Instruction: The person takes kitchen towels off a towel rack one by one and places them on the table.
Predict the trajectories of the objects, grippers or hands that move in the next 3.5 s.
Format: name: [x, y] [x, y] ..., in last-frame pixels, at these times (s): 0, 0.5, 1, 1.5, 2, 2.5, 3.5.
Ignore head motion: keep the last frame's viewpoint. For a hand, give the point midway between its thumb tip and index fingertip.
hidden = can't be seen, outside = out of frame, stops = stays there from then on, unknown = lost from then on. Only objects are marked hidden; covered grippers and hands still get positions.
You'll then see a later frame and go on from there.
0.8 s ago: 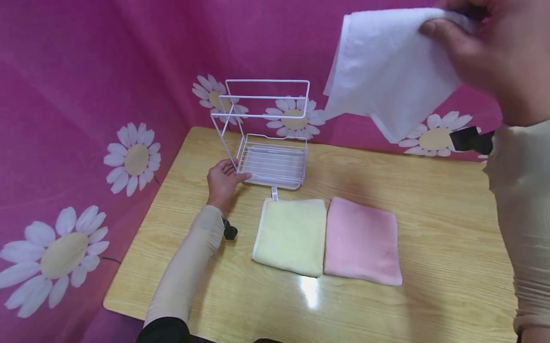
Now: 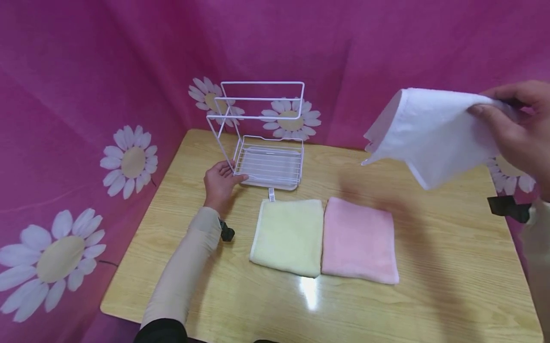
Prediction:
white kitchen towel: [434, 133] [453, 166] [461, 186] [455, 200] [452, 208] [451, 214] [439, 239]
right hand: [466, 104] [482, 142] [492, 167] [482, 181] [473, 191] [472, 204] [464, 258]

